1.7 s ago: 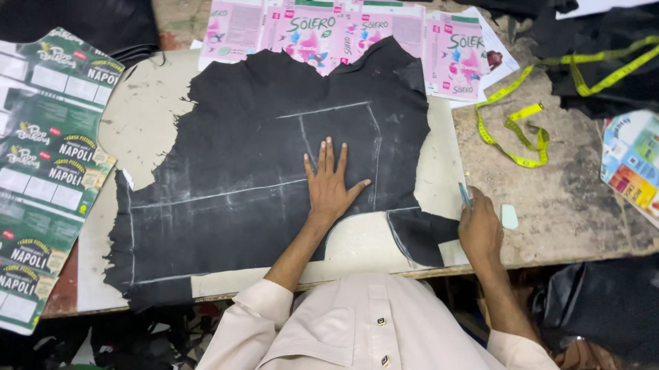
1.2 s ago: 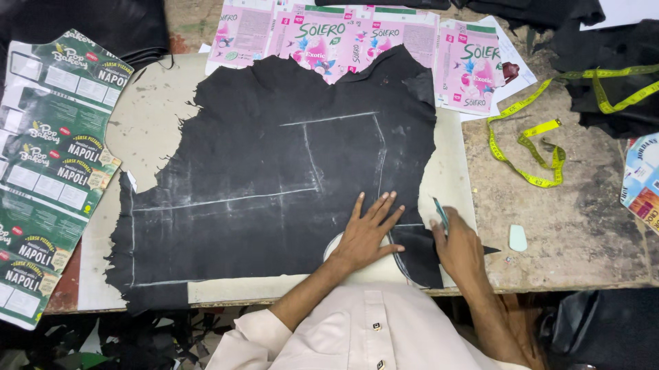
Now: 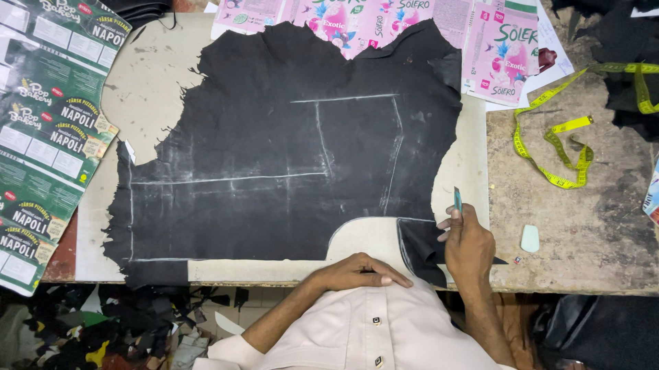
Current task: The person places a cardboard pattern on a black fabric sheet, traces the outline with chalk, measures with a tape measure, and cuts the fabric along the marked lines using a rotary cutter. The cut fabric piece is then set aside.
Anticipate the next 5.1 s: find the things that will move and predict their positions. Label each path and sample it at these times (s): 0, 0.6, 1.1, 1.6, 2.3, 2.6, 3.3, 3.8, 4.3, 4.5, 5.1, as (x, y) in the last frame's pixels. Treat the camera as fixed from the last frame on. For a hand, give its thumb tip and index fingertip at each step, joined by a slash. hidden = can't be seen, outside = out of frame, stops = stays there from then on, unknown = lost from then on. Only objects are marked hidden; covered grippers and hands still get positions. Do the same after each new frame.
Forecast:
black fabric piece with chalk lines: (293, 180) (293, 180) (293, 180) (293, 180) (293, 180) (293, 180) (293, 180) (288, 210) (286, 197) (308, 201) (308, 201)
teal-handled cutting knife: (457, 201) (457, 207) (416, 149) (413, 147) (400, 201) (390, 245) (523, 221) (417, 197) (427, 194) (420, 184) (421, 181)
left hand: (390, 283)/(402, 285) (381, 369)/(425, 349) (405, 150)/(443, 102) (403, 152)/(450, 109) (404, 154)/(452, 109) (402, 151)/(453, 110) (398, 190)/(390, 143) (403, 160)/(424, 147) (422, 157)/(439, 145) (428, 158)/(441, 139) (432, 157)/(444, 136)
right hand: (454, 210)/(449, 212) (454, 214)/(448, 213) (411, 155)/(416, 164) (413, 159)/(418, 159) (400, 216)/(403, 214) (387, 257)/(391, 261) (509, 228)/(521, 225) (413, 207)/(418, 212) (421, 204)/(429, 208) (414, 190)/(421, 196) (417, 196)/(421, 196)

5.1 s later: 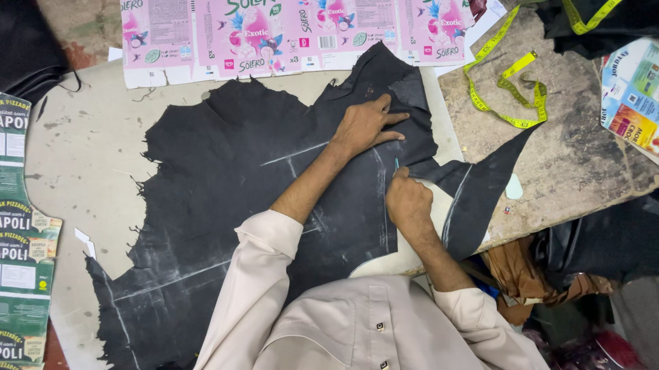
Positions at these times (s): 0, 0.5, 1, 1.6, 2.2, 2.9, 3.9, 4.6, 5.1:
teal-handled cutting knife: (397, 165) (411, 189) (384, 139) (384, 137) (384, 137) (389, 137) (385, 135) (383, 137) (398, 154)
left hand: (401, 141)/(406, 116) (384, 124)/(395, 75) (370, 154)/(387, 87) (376, 149)/(384, 85) (376, 145)/(384, 85) (312, 63)/(330, 25) (375, 114)/(394, 81) (375, 115)/(397, 93) (374, 116)/(394, 89)
right hand: (398, 182)/(402, 181) (418, 199)/(424, 202) (387, 145)/(398, 148) (388, 144)/(398, 147) (388, 145)/(397, 147) (390, 146)/(399, 147) (387, 143)/(398, 145) (388, 144)/(393, 140) (406, 164)/(412, 171)

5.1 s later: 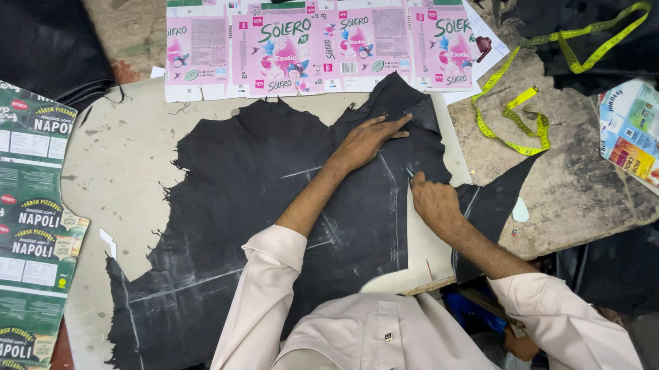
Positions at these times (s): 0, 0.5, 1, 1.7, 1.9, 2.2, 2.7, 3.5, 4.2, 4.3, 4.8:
teal-handled cutting knife: (410, 174) (408, 176) (422, 203) (318, 170) (312, 170) (313, 170) (391, 150) (384, 120) (327, 214) (323, 215) (127, 306)
left hand: (388, 136)/(409, 113) (408, 158)/(410, 119) (385, 132)/(388, 97) (318, 192)/(276, 146) (318, 192)/(274, 147) (317, 192)/(273, 148) (318, 193)/(276, 149) (294, 171)/(285, 142) (147, 310)/(107, 300) (139, 311)/(99, 301) (136, 304)/(61, 283)
right hand: (417, 183)/(423, 190) (415, 190)/(417, 190) (434, 211)/(439, 216) (336, 169)/(317, 165) (328, 167)/(314, 164) (328, 171)/(311, 165) (413, 158)/(390, 146) (388, 94)/(389, 88) (331, 218)/(325, 208) (326, 220)/(317, 210) (153, 303)/(122, 306)

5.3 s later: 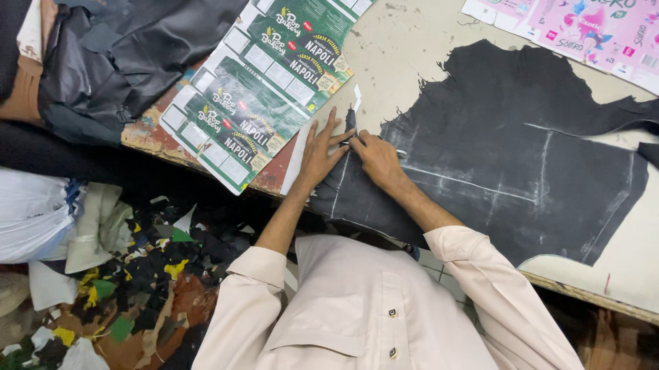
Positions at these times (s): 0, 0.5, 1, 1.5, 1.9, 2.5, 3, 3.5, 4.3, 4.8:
teal-handled cutting knife: (355, 145) (401, 158) (472, 177) (548, 198) (554, 202) (562, 179) (553, 169) (553, 173) (585, 192) (560, 147)
left hand: (351, 147)/(332, 106) (345, 144)/(338, 108) (347, 143)/(337, 108) (346, 143)/(334, 109) (344, 142)/(332, 110) (483, 150)/(511, 119) (530, 162)/(568, 119) (536, 157)/(572, 133) (527, 151)/(552, 100) (544, 143)/(598, 101)
right hand: (363, 154)/(355, 144) (411, 170)/(400, 153) (484, 189)/(470, 172) (557, 216)/(540, 195) (569, 221)/(551, 198) (552, 181)/(556, 168) (543, 170)/(553, 159) (544, 177)/(551, 167) (572, 196)/(577, 184) (549, 150)/(560, 139)

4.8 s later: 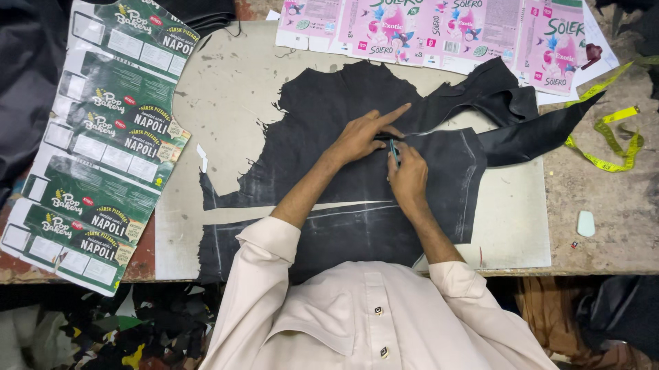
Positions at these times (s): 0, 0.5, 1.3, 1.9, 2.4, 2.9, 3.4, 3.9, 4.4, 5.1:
black fabric piece with chalk lines: (355, 224) (355, 224) (355, 224) (355, 224) (355, 224) (355, 224) (366, 234) (360, 212) (402, 119) (410, 155)
teal-handled cutting knife: (394, 151) (390, 156) (399, 170) (498, 159) (526, 193) stops
ragged black fabric offcut: hidden hidden hidden (363, 113) (403, 93) (417, 61) hidden hidden hidden hidden
left hand: (385, 149)/(406, 103) (383, 144)/(409, 101) (380, 164)/(382, 128) (315, 121)/(274, 100) (290, 39)/(283, 5) (411, 93)/(395, 31) (231, 262)/(197, 242) (214, 217)/(209, 196) (265, 197)/(269, 178) (300, 252)/(273, 217)
right hand: (390, 154)/(396, 141) (386, 161)/(392, 153) (396, 173)/(398, 160) (495, 170)/(498, 163) (500, 106)/(510, 92) (416, 95)/(427, 80) (507, 101)/(502, 86) (482, 111)/(495, 96) (580, 189)/(573, 174) (503, 212)/(521, 200)

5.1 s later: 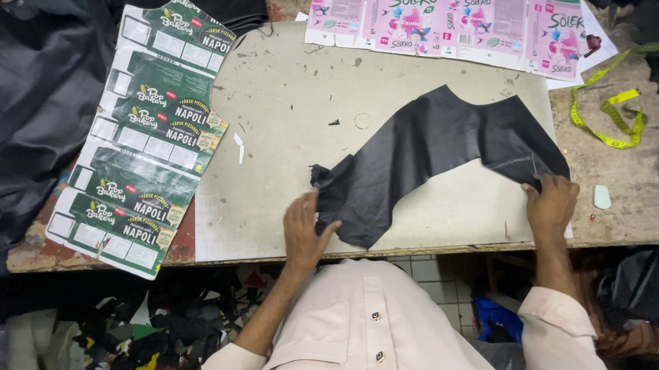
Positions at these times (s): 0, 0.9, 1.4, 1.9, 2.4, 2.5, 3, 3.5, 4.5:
black fabric piece with chalk lines: (432, 139) (500, 222) (434, 136) (438, 138) (426, 149) (425, 144) (426, 152) (417, 151) (417, 151)
teal-handled cutting knife: (544, 169) (544, 169) (544, 169) (538, 158) (466, 161) (419, 166) (368, 166) (327, 209) (371, 202)
left hand: (340, 224)/(316, 188) (338, 290)/(350, 254) (313, 120)/(307, 95) (321, 177)/(299, 160) (303, 193)/(299, 182) (303, 193)/(300, 182) (307, 198)/(299, 183) (331, 220)/(297, 177) (329, 221)/(301, 177)
right hand: (524, 187)/(540, 174) outside (559, 74)/(567, 36) (543, 166)/(545, 161) (470, 167)/(470, 157) (421, 172)/(419, 159) (370, 174)/(364, 158) (336, 207)/(328, 205) (380, 205)/(368, 202)

